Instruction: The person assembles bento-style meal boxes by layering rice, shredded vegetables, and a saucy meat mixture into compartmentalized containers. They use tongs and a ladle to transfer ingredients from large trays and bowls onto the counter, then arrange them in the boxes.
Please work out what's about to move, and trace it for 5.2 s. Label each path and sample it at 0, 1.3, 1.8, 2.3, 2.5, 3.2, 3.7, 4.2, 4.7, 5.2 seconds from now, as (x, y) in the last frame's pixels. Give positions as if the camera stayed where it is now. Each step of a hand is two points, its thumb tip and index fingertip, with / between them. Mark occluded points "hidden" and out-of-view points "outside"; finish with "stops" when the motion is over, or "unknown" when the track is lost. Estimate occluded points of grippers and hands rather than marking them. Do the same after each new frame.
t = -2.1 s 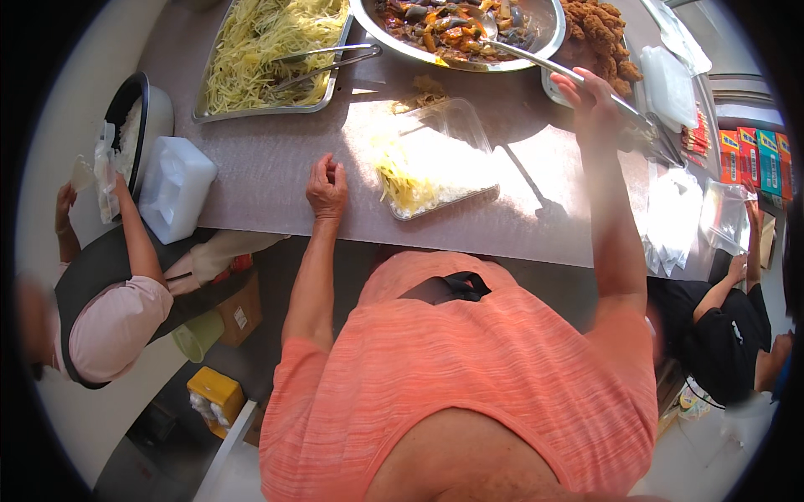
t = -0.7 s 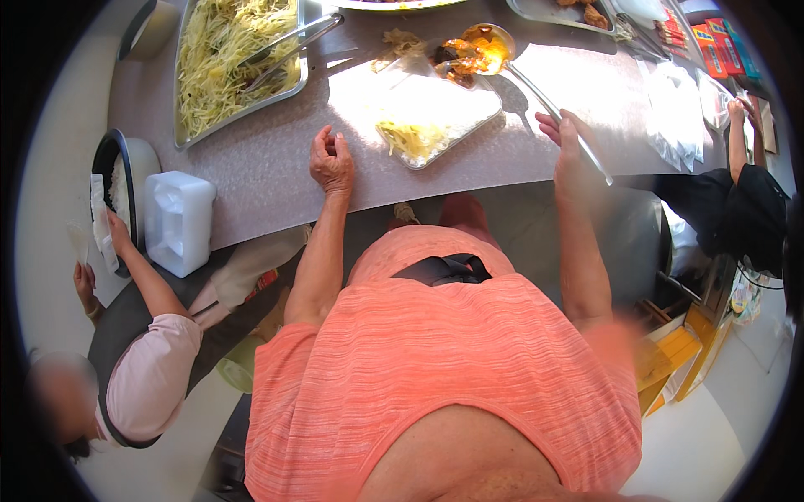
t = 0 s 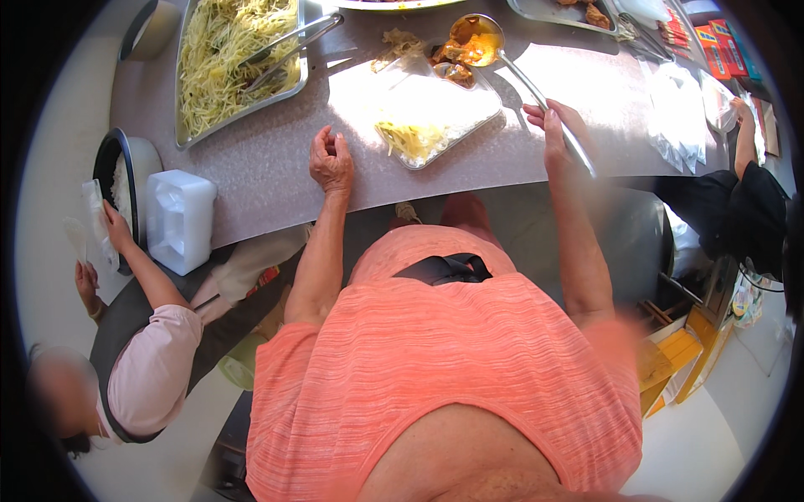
long metal ladle: (523, 78) (535, 79) outside outside stops
clear compartment meal box: (437, 109) (437, 109) (437, 109) (436, 109) (435, 109) (434, 107) (472, 86) (497, 80) stops
piece of fried chicken: hidden hidden hidden hidden hidden hidden outside (521, 18) (478, 42) hidden
right hand: (549, 111)/(545, 101) (589, 114)/(580, 106) outside (468, 61)/(466, 58) (457, 56)/(454, 56) (487, 57)/(486, 54) outside (535, 23)/(529, 11) (480, 59)/(470, 42) (392, 49)/(392, 49)

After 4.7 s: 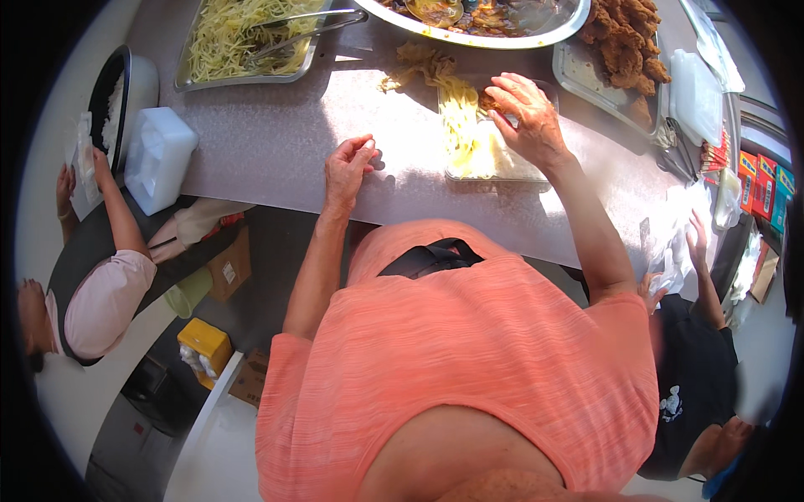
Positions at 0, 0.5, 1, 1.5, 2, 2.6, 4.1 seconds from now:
piece of fried chicken: (491, 100) hidden hidden hidden (351, 158) hidden hidden
crumpled stained tissue: (420, 61) (412, 78) (286, 145) (275, 145) (245, 210) (205, 297) hidden
left hand: (369, 141)/(372, 134) (304, 133)/(332, 127) (281, 137)/(287, 129) (264, 141)/(273, 136) (247, 204)/(254, 196) (204, 295)/(203, 285) (157, 273)/(155, 267)
right hand: (491, 111)/(488, 90) (412, 59)/(413, 58) (291, 123)/(296, 115) (294, 135)/(290, 128) (251, 205)/(249, 200) (207, 289)/(201, 287) (181, 300)/(178, 295)

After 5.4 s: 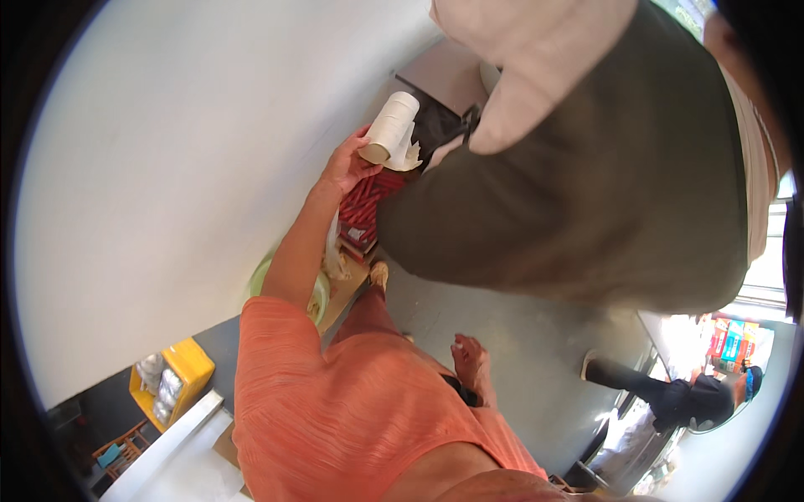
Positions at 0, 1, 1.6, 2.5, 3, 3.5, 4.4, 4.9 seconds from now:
paper roll: (391, 128) (500, 388) (487, 447) (397, 98) hidden hidden hidden hidden
torn white tissue sheet: hidden (532, 412) (505, 404) (510, 315) (497, 350) (524, 361) (631, 350) (649, 297)
left hand: (366, 136)/(374, 129) (479, 349)/(493, 340) (465, 412)/(485, 381) (412, 97)/(394, 83) (431, 58)/(421, 49) (322, 239)/(318, 235) (636, 330)/(631, 340) (651, 290)/(648, 291)
right hand: (454, 347)/(455, 336) (565, 433)/(569, 420) (496, 428)/(531, 384) (489, 322)/(491, 324) (477, 347)/(477, 341) (527, 357)/(526, 351) (632, 348)/(643, 346) (651, 304)/(653, 301)

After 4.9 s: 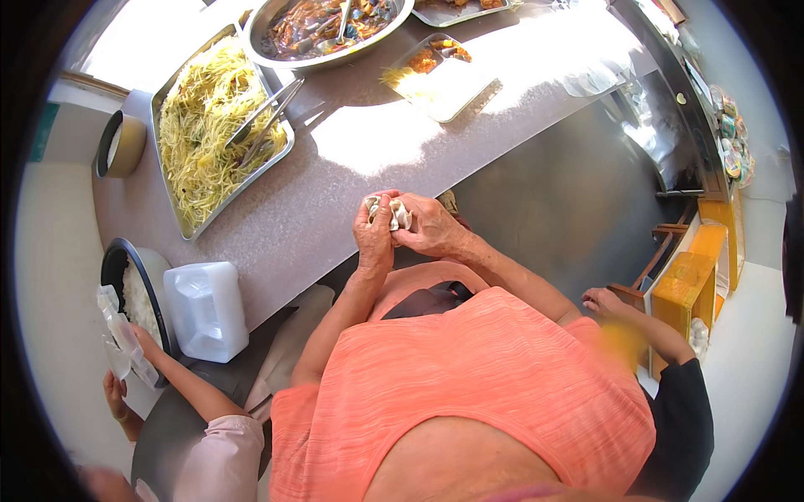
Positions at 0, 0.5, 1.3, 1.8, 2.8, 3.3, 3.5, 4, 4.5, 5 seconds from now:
clear compartment meal box: (441, 78) (445, 79) (514, 57) (503, 47) stops
piece of fried chicken: (423, 61) (420, 63) (510, 43) stops
torn white tissue sheet: (391, 212) (394, 143) (500, 89) (435, 129) outside (319, 307) (340, 297) (337, 287) (335, 278) (336, 277)
clear compartment meal box: (126, 335) (126, 335) (126, 335) (126, 335) (126, 335) (126, 335) (126, 335) (288, 239) stops
metal tongs: (266, 117) (266, 117) (266, 117) (266, 117) (254, 139) (223, 126) (228, 137) (267, 148) (257, 144) (261, 145)
left hand: (382, 197)/(389, 192) (390, 126)/(384, 119) (487, 73)/(479, 74) (417, 106)/(423, 122) outside (306, 294)/(307, 304) (322, 289)/(324, 294) (320, 283)/(321, 284) (317, 275)/(319, 277) unknown
right hand: (396, 229)/(396, 213) (480, 64)/(476, 65) (554, 60)/(554, 52) (443, 99)/(429, 85) (286, 120)/(278, 108) (246, 118)/(245, 113) (249, 128)/(254, 118) (302, 131)/(290, 116) (280, 137)/(284, 129) (291, 134)/(297, 133)

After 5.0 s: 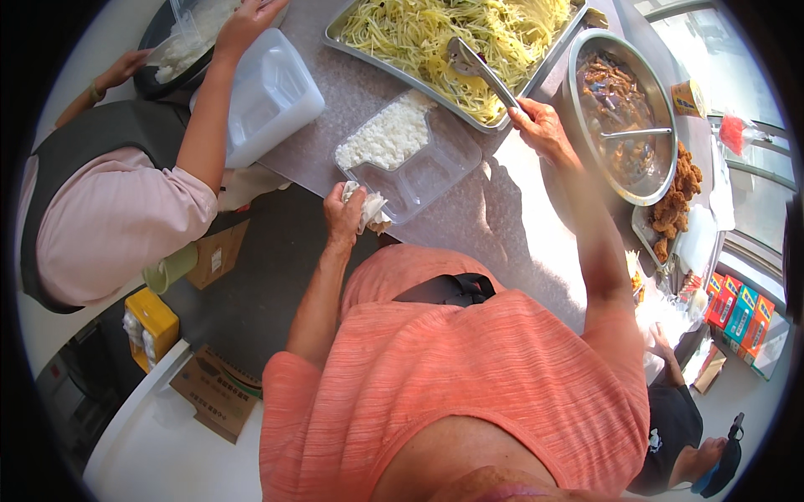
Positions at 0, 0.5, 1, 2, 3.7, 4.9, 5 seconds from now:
metal tongs: (486, 75) (478, 130) (477, 149) (503, 76) (481, 154) (468, 136) (471, 133)
right hand: (509, 109)/(508, 112) (506, 172)/(508, 160) (497, 193)/(506, 172) (522, 108)/(534, 103) (508, 194)/(516, 177) (494, 173)/(504, 162) (494, 173)/(504, 161)

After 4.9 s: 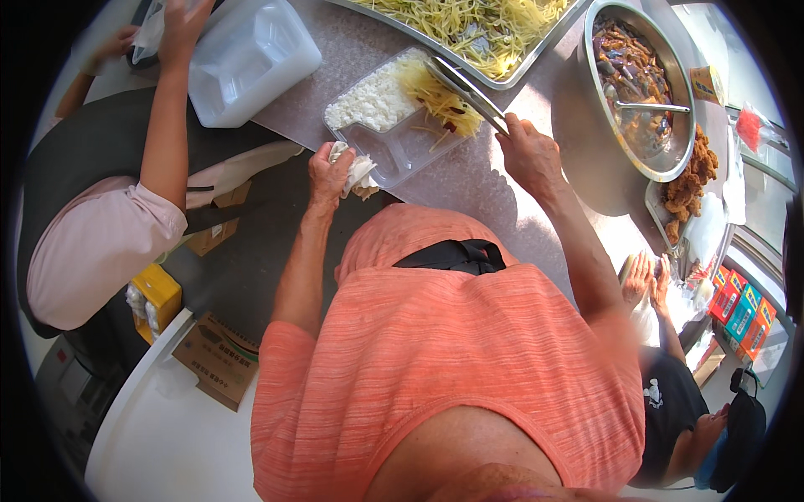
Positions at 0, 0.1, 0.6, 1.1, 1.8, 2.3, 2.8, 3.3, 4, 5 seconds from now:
torn white tissue sheet: (356, 171) (349, 170) (410, 179) (412, 175) (414, 173) (435, 150) (391, 133) (334, 163) (388, 201) (395, 166)
clear compartment meal box: (402, 117) (402, 118) (400, 110) (401, 110) (402, 111) (412, 113) (412, 113) (402, 120) (446, 136) (472, 158)
metal tongs: (471, 95) (474, 92) (495, 91) (474, 112) (500, 99) (517, 113) (475, 79) (481, 96) (499, 63) (499, 63)
left hand: (351, 149)/(348, 147) (343, 146)/(337, 144) (428, 147)/(423, 141) (428, 142)/(423, 141) (425, 143)/(422, 141) (447, 124)/(440, 117) (399, 109)/(389, 107) (327, 132)/(322, 125) (394, 178)/(381, 155) (402, 145)/(397, 136)
right hand: (499, 136)/(511, 125) (499, 136)/(511, 124) (516, 140)/(528, 125) (502, 152)/(512, 135) (522, 147)/(534, 128) (530, 163)/(543, 148) (504, 119)/(516, 113) (507, 137)/(517, 124) (539, 91)/(557, 89) (700, 140)/(698, 133)

